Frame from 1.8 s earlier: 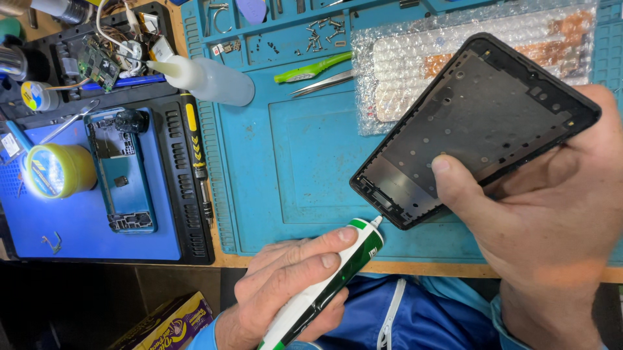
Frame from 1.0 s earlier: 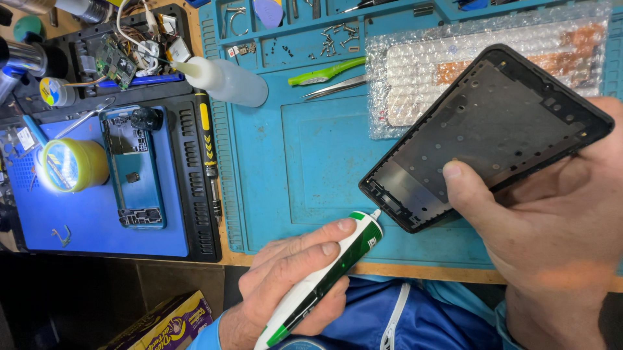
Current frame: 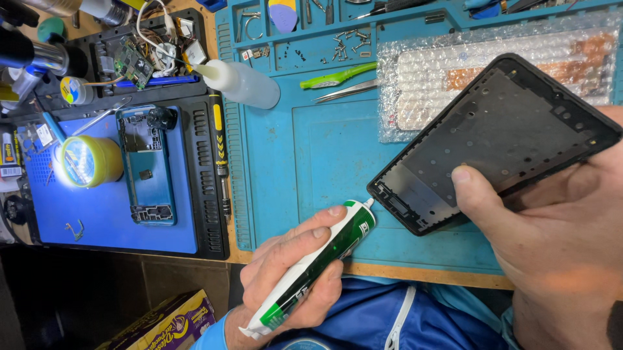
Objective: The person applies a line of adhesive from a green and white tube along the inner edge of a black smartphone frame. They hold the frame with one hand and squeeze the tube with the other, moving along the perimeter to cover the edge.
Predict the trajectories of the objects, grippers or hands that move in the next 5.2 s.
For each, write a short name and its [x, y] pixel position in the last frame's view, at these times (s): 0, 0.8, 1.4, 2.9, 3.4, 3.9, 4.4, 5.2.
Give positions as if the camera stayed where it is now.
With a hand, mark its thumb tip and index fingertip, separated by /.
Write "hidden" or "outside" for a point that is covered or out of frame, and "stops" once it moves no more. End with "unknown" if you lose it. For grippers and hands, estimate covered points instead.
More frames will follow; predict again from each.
green and white adhesive tube: [310, 266] [307, 264] [322, 275] [301, 295] [282, 288] [293, 299] [289, 289] [299, 300]
black smartphone frame: [493, 143] [492, 143] [490, 144] [357, 161] [354, 163] [358, 171] stops
left hand: [337, 260]/[324, 229] [335, 257]/[321, 228] [346, 270]/[335, 240] [324, 302]/[326, 275] [301, 292]/[302, 262] [316, 306]/[317, 276] [310, 294]/[311, 264] [320, 303]/[323, 281]
right hand: [459, 170]/[505, 115] [459, 172]/[522, 109] [460, 168]/[521, 109] [357, 169]/[351, 131] [360, 172]/[337, 129] [362, 172]/[367, 144] stops

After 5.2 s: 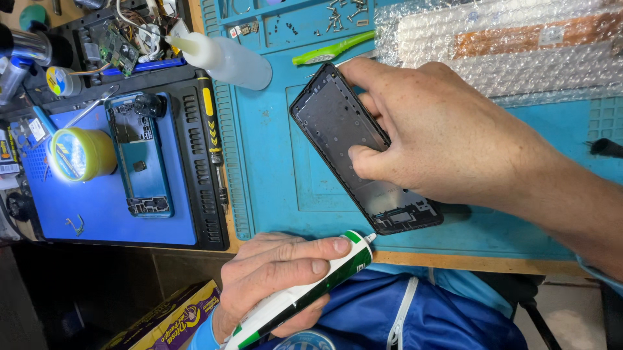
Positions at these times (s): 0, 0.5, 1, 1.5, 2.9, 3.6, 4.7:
green and white adhesive tube: [300, 290] [285, 272] [277, 269] [273, 261] [267, 263] [268, 264] [253, 251]
black smartphone frame: [361, 152] [361, 152] [361, 153] [361, 153] [362, 166] stops
left hand: [323, 292]/[325, 268] [305, 275]/[305, 243] [300, 271]/[298, 239] [298, 255]/[294, 231] [291, 263]/[290, 233] [295, 263]/[292, 233] [277, 249]/[272, 218]
right hand: [364, 154]/[371, 125] [363, 153]/[366, 125] [363, 153]/[356, 126] [362, 154]/[354, 129] [365, 166]/[349, 146] [367, 167]/[350, 146] [361, 168]/[342, 145]

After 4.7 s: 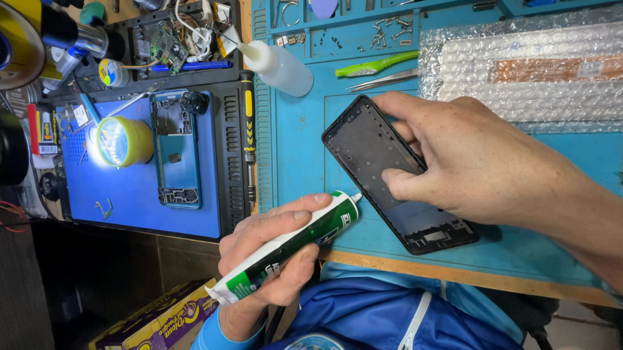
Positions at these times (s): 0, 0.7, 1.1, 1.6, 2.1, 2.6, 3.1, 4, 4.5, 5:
green and white adhesive tube: [287, 246] [284, 244] [279, 242] [277, 253] [284, 249] [292, 257] [275, 245] [264, 238] [271, 242] [272, 243]
black smartphone frame: [395, 177] [396, 177] [396, 178] [402, 191] [403, 193] stops
left hand: [310, 246]/[307, 217] [307, 242]/[302, 213] [301, 238]/[295, 210] [299, 254]/[293, 225] [309, 251]/[303, 222] [316, 258]/[313, 228] [297, 241]/[292, 213] [286, 231]/[278, 204] [292, 237]/[286, 207] [294, 237]/[289, 209]
right hand: [393, 178]/[375, 155] [392, 179]/[373, 152] [391, 179]/[377, 156] [403, 189]/[373, 174] [401, 190]/[378, 174] [402, 188]/[374, 170] [399, 189]/[376, 167] [399, 189]/[371, 160] [398, 191]/[367, 155] [395, 192]/[365, 149]

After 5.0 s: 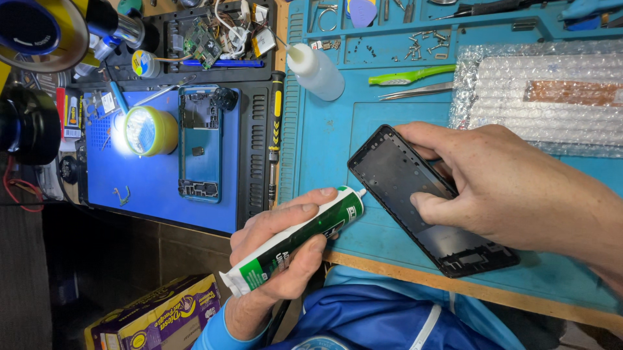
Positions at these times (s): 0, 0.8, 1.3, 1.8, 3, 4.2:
green and white adhesive tube: [295, 240] [282, 229] [284, 232] [248, 230] [318, 258] [317, 259]
black smartphone frame: [428, 203] [428, 203] [428, 203] [441, 206] [514, 221] [516, 224]
left hand: [318, 236]/[313, 208] [306, 222]/[297, 195] [309, 225]/[302, 198] [261, 235]/[259, 201] [348, 255]/[346, 230] [347, 259]/[346, 232]
right hand: [417, 200]/[388, 157] [421, 200]/[388, 157] [422, 200]/[388, 155] [425, 202]/[394, 141] [469, 208]/[436, 183] [470, 212]/[435, 175]

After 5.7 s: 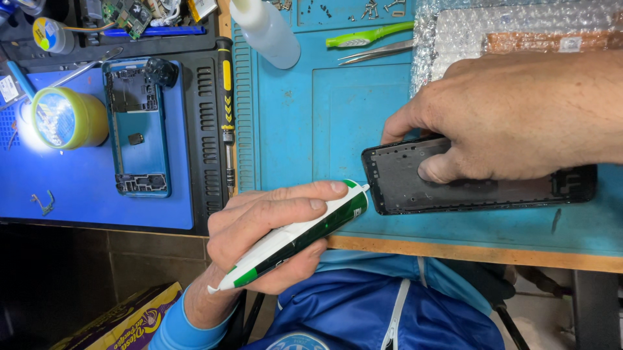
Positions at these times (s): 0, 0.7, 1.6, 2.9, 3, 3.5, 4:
green and white adhesive tube: [294, 234] [292, 231] [287, 223] [289, 224] [291, 226] [295, 250] [300, 249]
left hand: [324, 237]/[323, 205] [321, 231]/[320, 200] [318, 225]/[311, 192] [319, 223]/[315, 195] [321, 227]/[319, 197] [324, 253]/[328, 221] [330, 248]/[334, 223]
right hand: [427, 175]/[395, 149] [428, 176]/[392, 141] [428, 176]/[396, 150] [428, 174]/[403, 159] [430, 174]/[406, 161] [429, 176]/[394, 149] [426, 177]/[392, 148]

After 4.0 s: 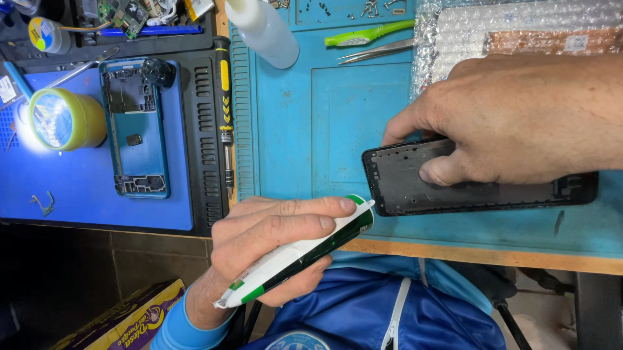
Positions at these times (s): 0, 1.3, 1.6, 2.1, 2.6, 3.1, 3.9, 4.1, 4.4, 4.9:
green and white adhesive tube: [297, 251] [300, 257] [300, 256] [302, 263] [301, 261] [301, 269] [138, 245] [146, 261] [147, 281] [154, 280]
black smartphone frame: [478, 175] [481, 175] [481, 176] [481, 175] [482, 175] [482, 177] [495, 183] [453, 164] [354, 159] [333, 164]
left hand: [327, 250]/[331, 224] [332, 258]/[338, 233] [330, 256]/[337, 232] [337, 261]/[342, 239] [337, 258]/[343, 237] [341, 263]/[343, 243] [64, 273]/[127, 190] [74, 299]/[144, 215] [80, 325]/[149, 233] [114, 279]/[176, 265]
right hand: [426, 177]/[392, 146] [430, 174]/[399, 151] [433, 174]/[401, 156] [430, 175]/[397, 150] [433, 174]/[399, 156] [431, 175]/[401, 158] [496, 173]/[476, 133] [486, 158]/[475, 87] [390, 149]/[387, 113] [417, 174]/[409, 120]

